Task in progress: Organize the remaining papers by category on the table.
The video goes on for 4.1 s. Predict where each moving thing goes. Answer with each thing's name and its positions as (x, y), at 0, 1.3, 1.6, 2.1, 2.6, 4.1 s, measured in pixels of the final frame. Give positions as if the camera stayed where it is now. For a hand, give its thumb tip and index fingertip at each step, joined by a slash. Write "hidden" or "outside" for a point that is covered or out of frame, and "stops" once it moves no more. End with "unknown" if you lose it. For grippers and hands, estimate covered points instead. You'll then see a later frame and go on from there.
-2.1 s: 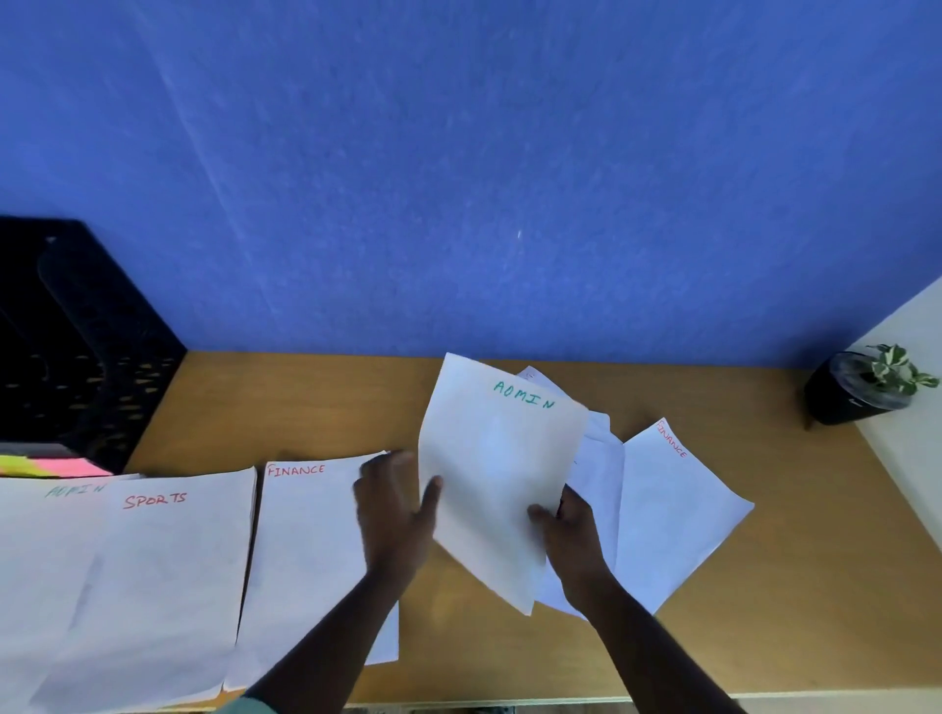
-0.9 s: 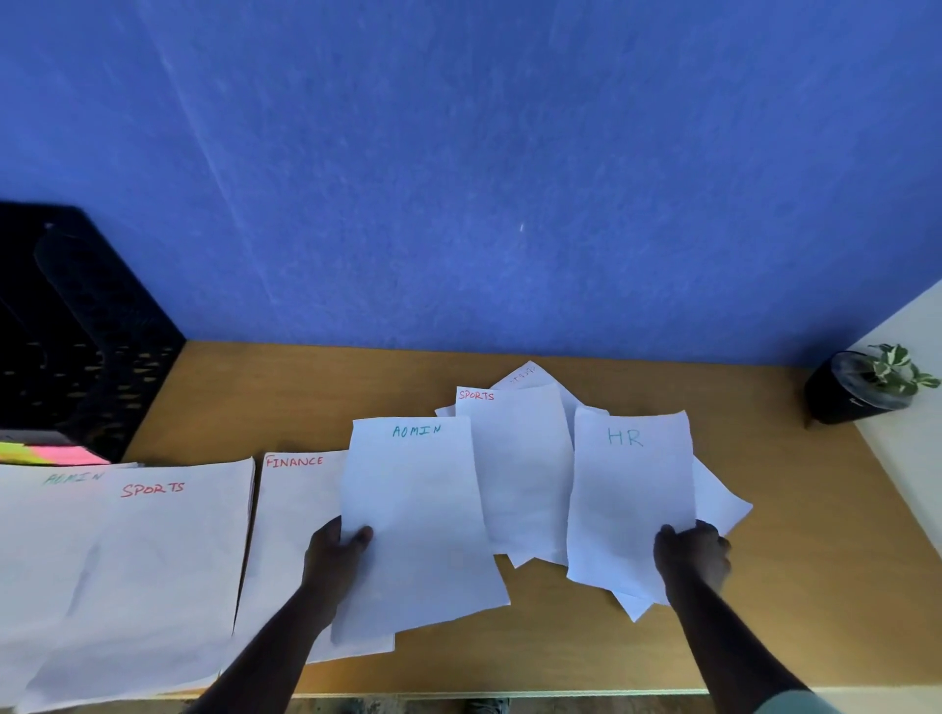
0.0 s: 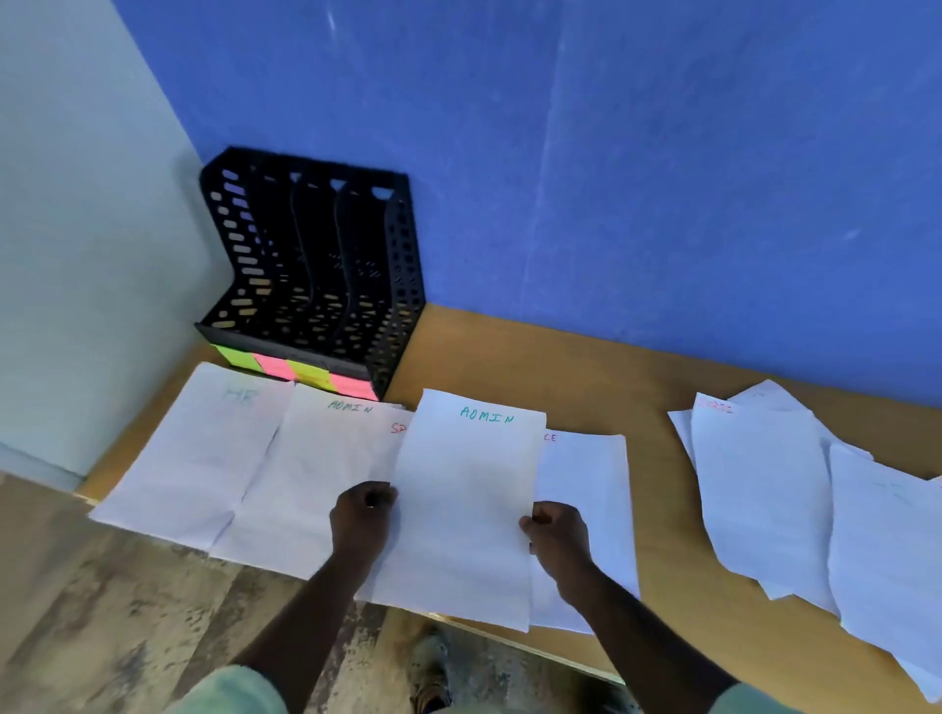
white sheet labeled ADMIN: (464, 508) (321, 477) stops
white sheet labeled SPORTS: (762, 493) (762, 493) (762, 493) (763, 481) (710, 504) (623, 529)
white sheet labeled SPORTS: (768, 397) (768, 397) (768, 397) (768, 397) (768, 397) (770, 457)
left hand: (383, 491)/(385, 491) (316, 468)/(316, 458) (443, 457)/(452, 466) (613, 506)/(622, 508) (672, 504)/(675, 501) (576, 495)/(581, 495)
right hand: (519, 527)/(517, 536) (458, 484)/(459, 496) (604, 498)/(602, 496) (772, 557)/(750, 533) (742, 583)/(743, 578) (846, 533)/(843, 526)

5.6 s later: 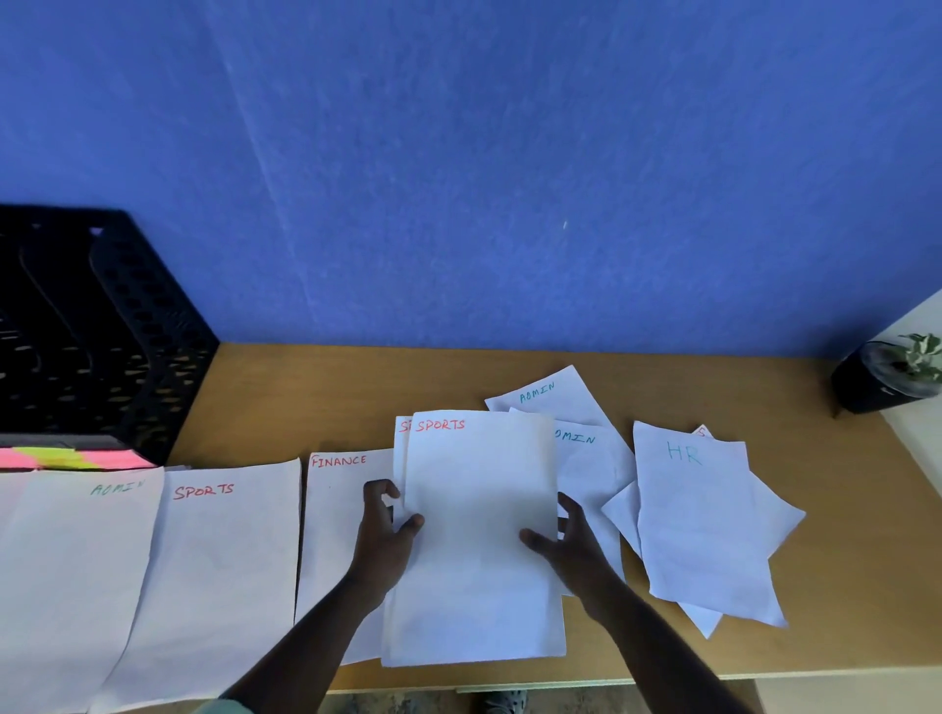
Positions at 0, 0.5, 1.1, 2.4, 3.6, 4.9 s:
white sheet labeled SPORTS: (480, 533) (487, 474) (523, 462) (243, 572) (207, 568) (207, 568)
pair of white ADMIN sheets: (584, 464) (584, 464) (584, 464) (584, 464) (619, 467) (688, 445)
left hand: (422, 515)/(402, 488) (459, 475)/(458, 469) (439, 471)/(443, 467) (128, 588)/(128, 579) (522, 534)/(492, 507) (493, 500)/(489, 504)
right hand: (520, 535)/(544, 503) (542, 493)/(551, 480) (559, 474)/(570, 473) (277, 561)/(283, 559) (608, 525)/(610, 511) (605, 550)/(592, 546)

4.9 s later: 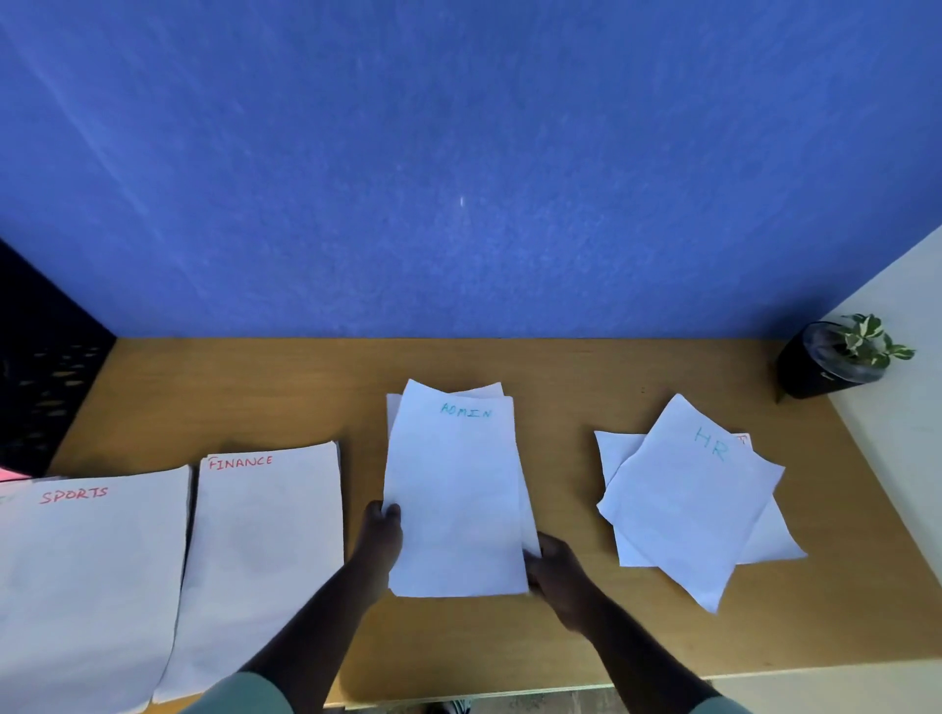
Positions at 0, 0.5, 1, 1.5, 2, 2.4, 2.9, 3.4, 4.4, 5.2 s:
pair of white ADMIN sheets: (458, 493) (455, 533) (456, 437) (465, 468) (432, 481) (363, 496) (177, 551) outside outside outside
left hand: (394, 506)/(393, 508) (386, 530)/(391, 483) (397, 444)/(383, 425) (392, 499)/(392, 482) (354, 491)/(365, 485) (271, 524)/(285, 499) (32, 592)/(59, 570) outside outside (262, 534)/(274, 523)
right hand: (511, 556)/(500, 550) (505, 506)/(494, 498) (496, 444)/(507, 427) (496, 503)/(495, 485) (489, 520)/(491, 505) (424, 514)/(419, 518) (218, 544)/(210, 553) (14, 610)/(24, 623) (44, 573)/(37, 592) (408, 539)/(393, 550)

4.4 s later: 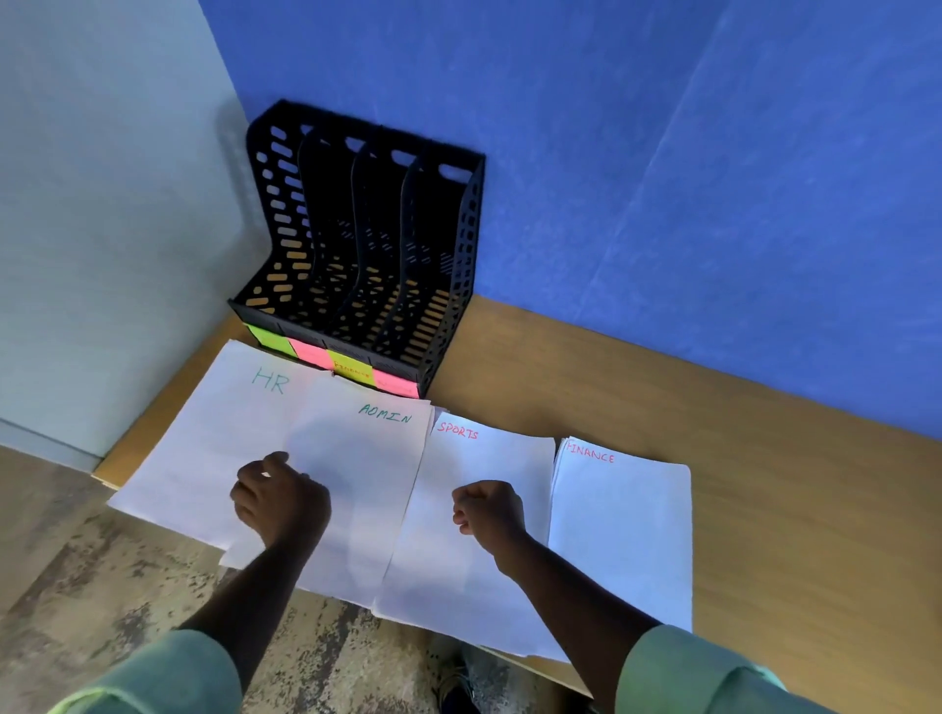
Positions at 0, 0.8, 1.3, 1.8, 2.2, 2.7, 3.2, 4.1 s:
white sheet labeled HR: outside outside outside outside (806, 580) (787, 593) (790, 591) (844, 622)
white sheet labeled FINANCE: outside outside outside outside outside (935, 619) (916, 614) outside
left hand: (301, 485)/(284, 464) (657, 542)/(666, 535) (792, 621)/(798, 618) (795, 619)/(808, 618) (773, 611)/(765, 612) (784, 638)/(760, 613) (752, 633)/(756, 612) (785, 639)/(758, 607)
right hand: (459, 497)/(455, 511) (810, 611)/(795, 616) outside outside (850, 707)/(834, 679) (884, 666)/(929, 676) (930, 659)/outside outside

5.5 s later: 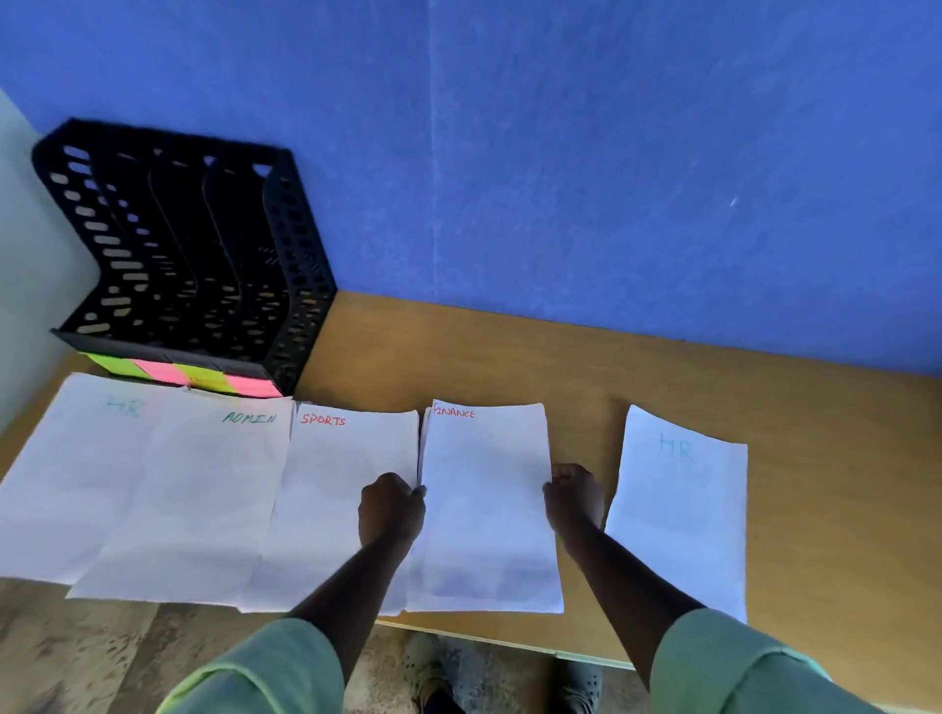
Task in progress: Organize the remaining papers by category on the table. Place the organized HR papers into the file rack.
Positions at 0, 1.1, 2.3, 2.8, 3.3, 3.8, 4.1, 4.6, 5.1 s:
white sheet labeled HR: (681, 512) (691, 523) (395, 474) (293, 497) (147, 509) (33, 485) (33, 479) (33, 478) hidden
stack of white HR papers: (74, 478) (74, 478) (74, 478) (74, 478) (74, 478) (74, 478) (74, 478) (60, 481) (50, 477)
left hand: (420, 486)/(410, 500) (632, 536)/(602, 506) (334, 454)/(331, 476) (239, 470)/(229, 488) (85, 492)/(95, 500) outside (0, 465)/(2, 469) (18, 461)/(9, 468) (4, 453)/(5, 456)
right hand: (557, 489)/(548, 481) (728, 564)/(754, 553) (447, 486)/(458, 503) (357, 494)/(366, 517) (234, 500)/(245, 527) (131, 479)/(125, 503) (129, 476)/(125, 489) (120, 481)/(132, 488) (113, 466)/(136, 482)

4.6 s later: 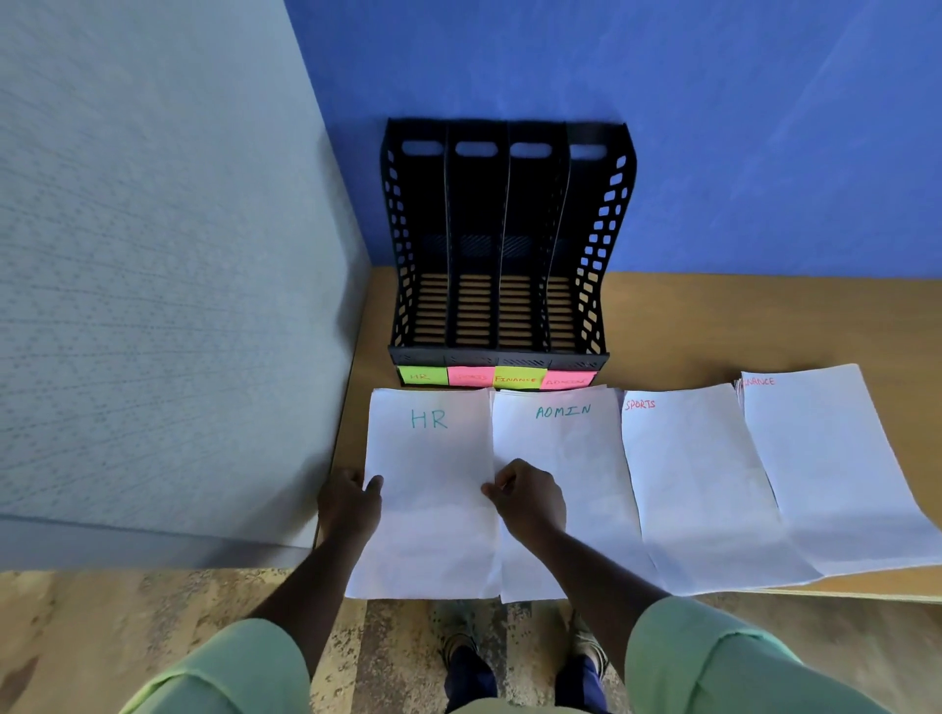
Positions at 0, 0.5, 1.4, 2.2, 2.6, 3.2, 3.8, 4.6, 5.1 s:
stack of white HR papers: (427, 493) (416, 490) (579, 395) (599, 422) (597, 423) (634, 361) (758, 271) (726, 271) (725, 289)
left hand: (380, 478)/(370, 487) (368, 473)/(356, 476) (518, 446)/(504, 432) (530, 440)/(509, 430) (514, 438)/(504, 423) (535, 367)/(515, 343) (710, 316)/(701, 313) (642, 301)/(629, 298) (637, 343)/(635, 323)
right hand: (486, 486)/(502, 492) (479, 473)/(497, 486) (618, 432)/(634, 412) (635, 449)/(629, 449) (610, 461)/(608, 440) (708, 398)/(712, 371) (776, 344)/(796, 325) (778, 329)/(788, 305) (759, 324)/(753, 325)

